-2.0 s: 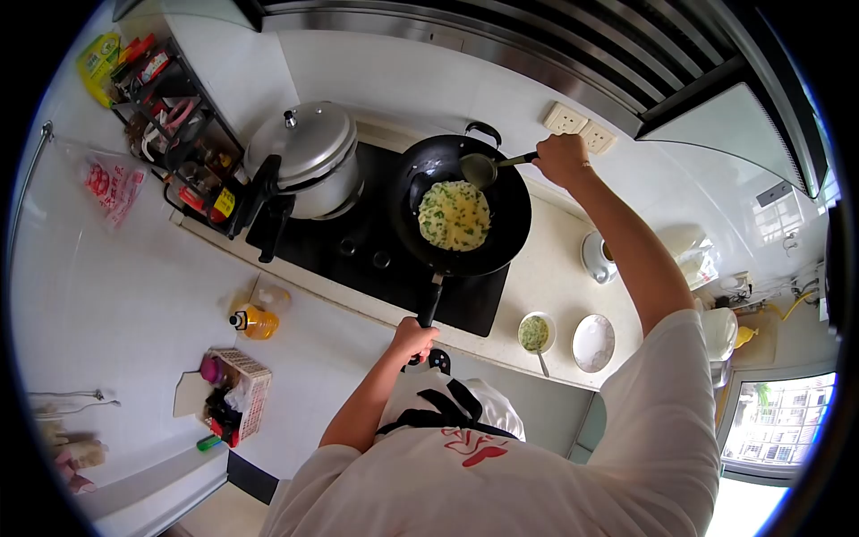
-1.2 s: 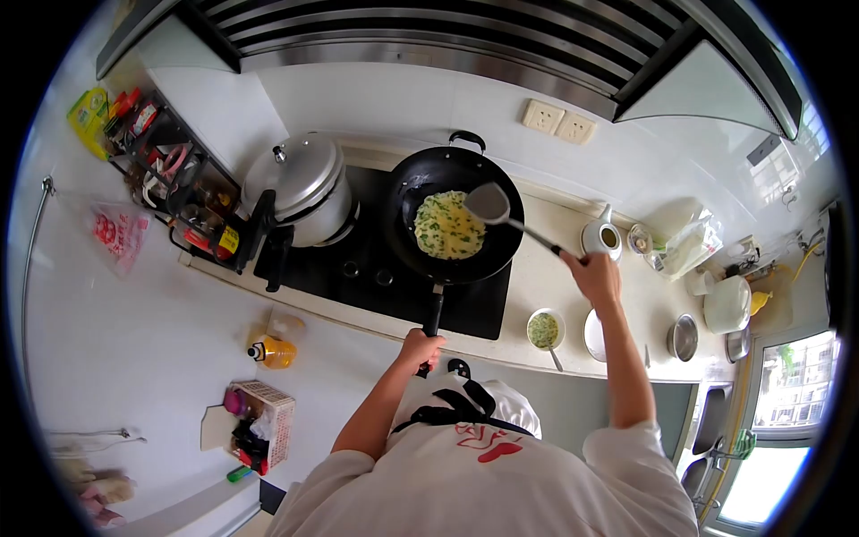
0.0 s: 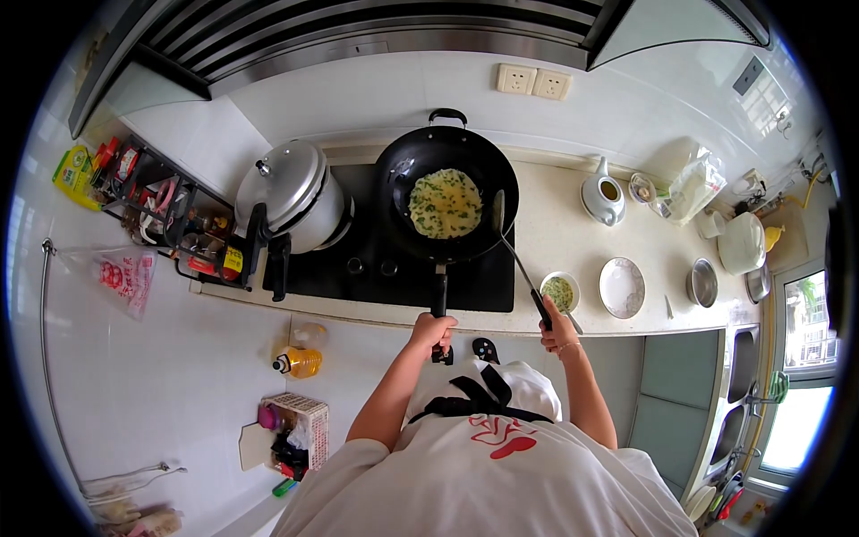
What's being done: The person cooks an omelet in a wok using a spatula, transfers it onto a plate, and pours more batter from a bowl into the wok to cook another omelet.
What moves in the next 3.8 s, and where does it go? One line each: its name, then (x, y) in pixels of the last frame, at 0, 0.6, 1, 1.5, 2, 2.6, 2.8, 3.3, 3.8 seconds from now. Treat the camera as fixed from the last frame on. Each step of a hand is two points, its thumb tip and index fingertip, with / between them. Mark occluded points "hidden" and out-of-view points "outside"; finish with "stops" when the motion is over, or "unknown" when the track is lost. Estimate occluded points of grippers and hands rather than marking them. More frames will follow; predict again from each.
metal spatula with black handle: (515, 258) (516, 259) (517, 260) (517, 259) (516, 259) (514, 261) (513, 263) (500, 270) (497, 274)
right hand: (547, 295)/(548, 329) (546, 297)/(547, 330) (545, 297)/(546, 330) (545, 297)/(546, 330) (545, 297)/(545, 330) (544, 298)/(544, 331) (542, 302)/(541, 334) (533, 309)/(535, 339) (531, 314)/(536, 341)

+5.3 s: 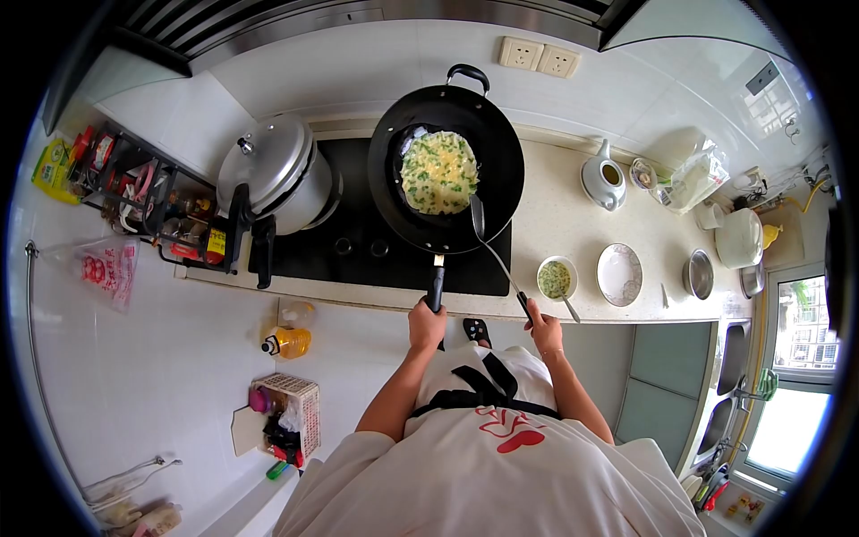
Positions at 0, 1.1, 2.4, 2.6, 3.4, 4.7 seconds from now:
black wok with long handle: (446, 169) (445, 170) (437, 171) (437, 169) (432, 169) (428, 171)
metal spatula with black handle: (495, 256) (501, 249) (495, 218) (494, 225) (489, 204) (465, 207)
left hand: (441, 305)/(435, 305) (440, 305)/(434, 304) (442, 305)/(438, 309) (442, 303)/(438, 308) (446, 302)/(444, 310) (460, 301)/(457, 311)
right hand: (530, 302)/(530, 331) (541, 286)/(556, 303) (533, 223)/(541, 228) (525, 234)/(542, 242) (515, 218)/(535, 219) (497, 202)/(507, 207)

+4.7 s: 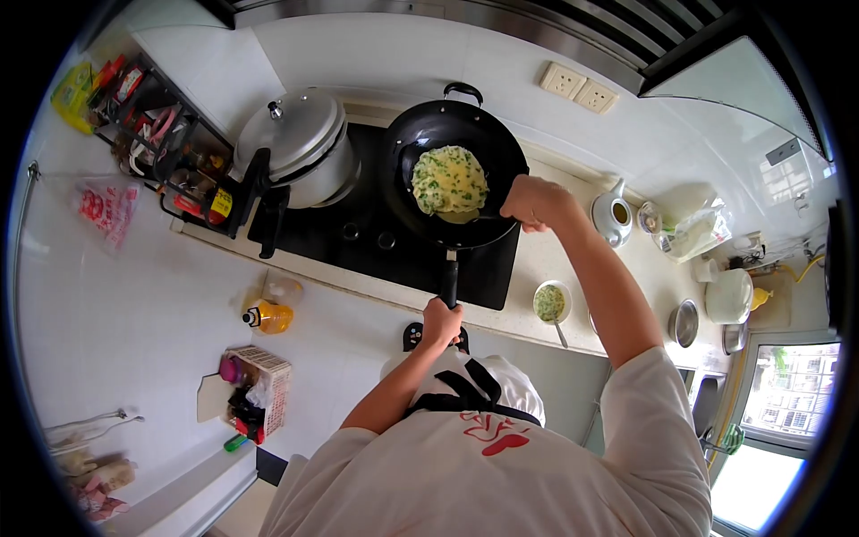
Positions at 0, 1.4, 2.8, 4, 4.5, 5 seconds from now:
metal spatula with black handle: (486, 217) (473, 219) (483, 228) (511, 247) (488, 227) (522, 232)
left hand: (458, 307)/(454, 316) (453, 307)/(449, 318) (409, 360)/(398, 372) (424, 324)/(413, 333) (435, 312)/(432, 330) (448, 302)/(441, 313)
right hand: (518, 219)/(526, 225) (480, 243)/(484, 262) (515, 276)/(521, 268) (567, 295)/(566, 284) (530, 264)/(528, 260) (566, 281)/(571, 268)

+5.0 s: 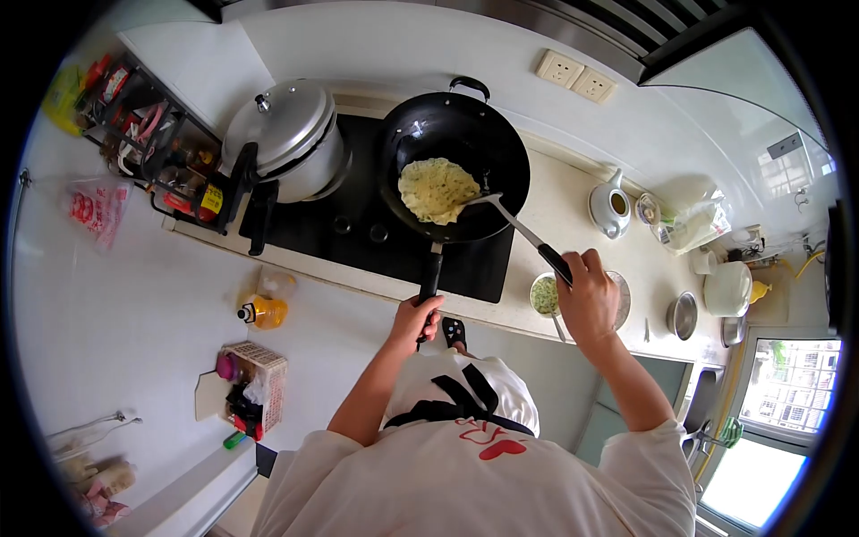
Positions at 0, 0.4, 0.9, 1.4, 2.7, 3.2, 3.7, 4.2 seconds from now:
black wok with long handle: (454, 168) (452, 158) (451, 170) (473, 175) (447, 161) stops
metal spatula with black handle: (518, 226) (526, 198) (538, 199) (573, 188) (515, 211) (517, 203) (493, 222) (470, 218)
yellow omelet with green herbs: (438, 191) (437, 178) (436, 193) (457, 203) (439, 178) (436, 179) (440, 177) (447, 171)
left hand: (442, 297)/(435, 309) (434, 289)/(427, 300) (423, 314)/(413, 324) (426, 342)/(415, 351) (434, 297)/(428, 308) (436, 297)/(430, 308) (439, 298)/(429, 310) (438, 318)/(416, 313)
right hand: (564, 276)/(569, 263) (550, 249)/(563, 236) (571, 255)/(578, 261) (606, 267)/(601, 273) (556, 229)/(566, 247) (553, 227)/(564, 244) (534, 245)/(543, 259) (512, 256)/(522, 263)

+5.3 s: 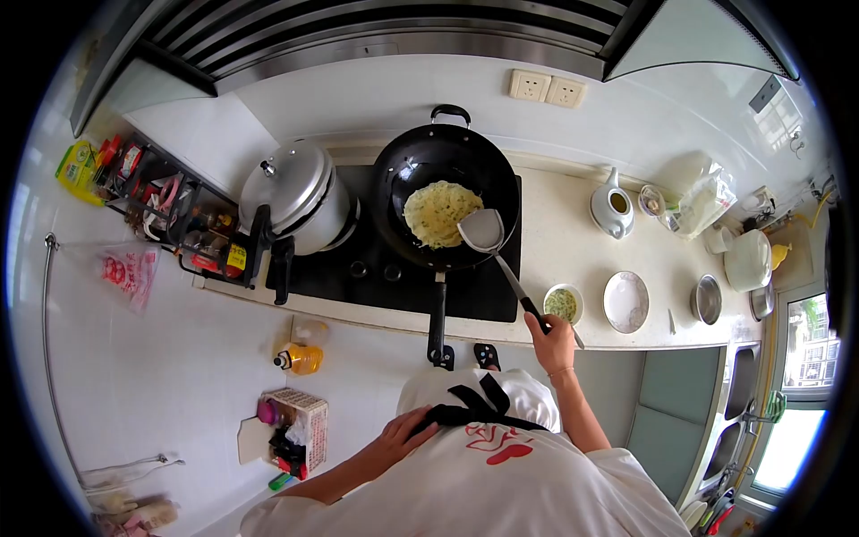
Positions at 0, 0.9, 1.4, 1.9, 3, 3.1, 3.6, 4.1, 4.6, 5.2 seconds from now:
metal spatula with black handle: (505, 268) (494, 269) (491, 268) (433, 195) (448, 204) (443, 193) (444, 206) (459, 212) (481, 217) (494, 225)
left hand: (410, 441)/(434, 421) (458, 318)/(451, 327) (451, 323)/(449, 332) (453, 321)/(449, 332) (452, 321)/(448, 332) (452, 321)/(448, 332) (451, 321)/(448, 333) (452, 321)/(448, 333) (447, 321)/(441, 335) (447, 320)/(440, 333)
right hand: (528, 316)/(540, 324) (513, 319)/(522, 333) (520, 305)/(536, 313) (467, 220)/(482, 223) (481, 218)/(496, 221) (478, 215)/(493, 220) (478, 223)/(494, 228) (496, 227)/(513, 238) (518, 241)/(536, 249) (528, 214)/(529, 218)

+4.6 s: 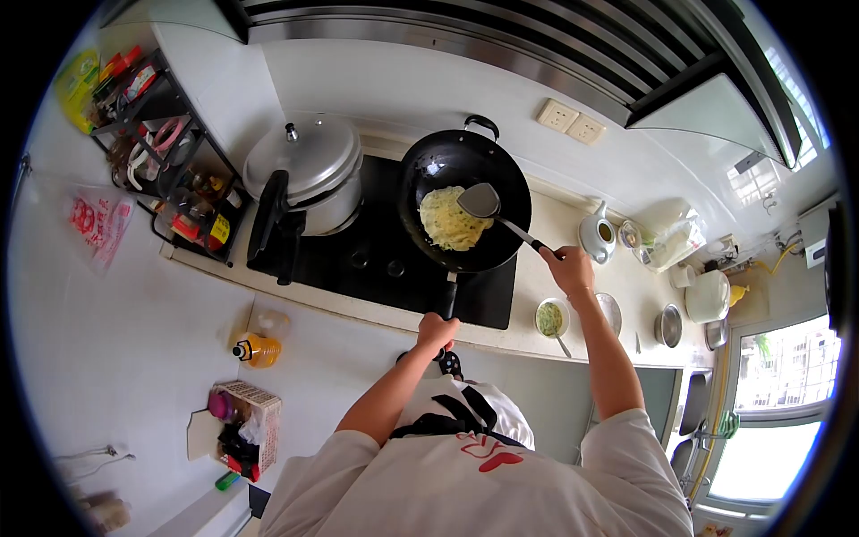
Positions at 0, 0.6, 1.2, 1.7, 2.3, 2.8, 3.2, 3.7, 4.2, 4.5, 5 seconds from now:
metal spatula with black handle: (510, 226) (530, 234) (535, 233) (548, 218) (525, 239) (528, 242) (522, 248) (523, 237) (515, 242) (513, 231) (546, 231)
right hand: (544, 251)/(555, 261) (563, 229)/(561, 232) (571, 238)/(585, 248) (581, 230)/(594, 243) (564, 242)/(577, 252) (566, 243)/(582, 251) (559, 246)/(579, 254) (554, 238)/(572, 241) (547, 256)/(559, 267) (537, 246)/(546, 258) (567, 236)/(582, 243)

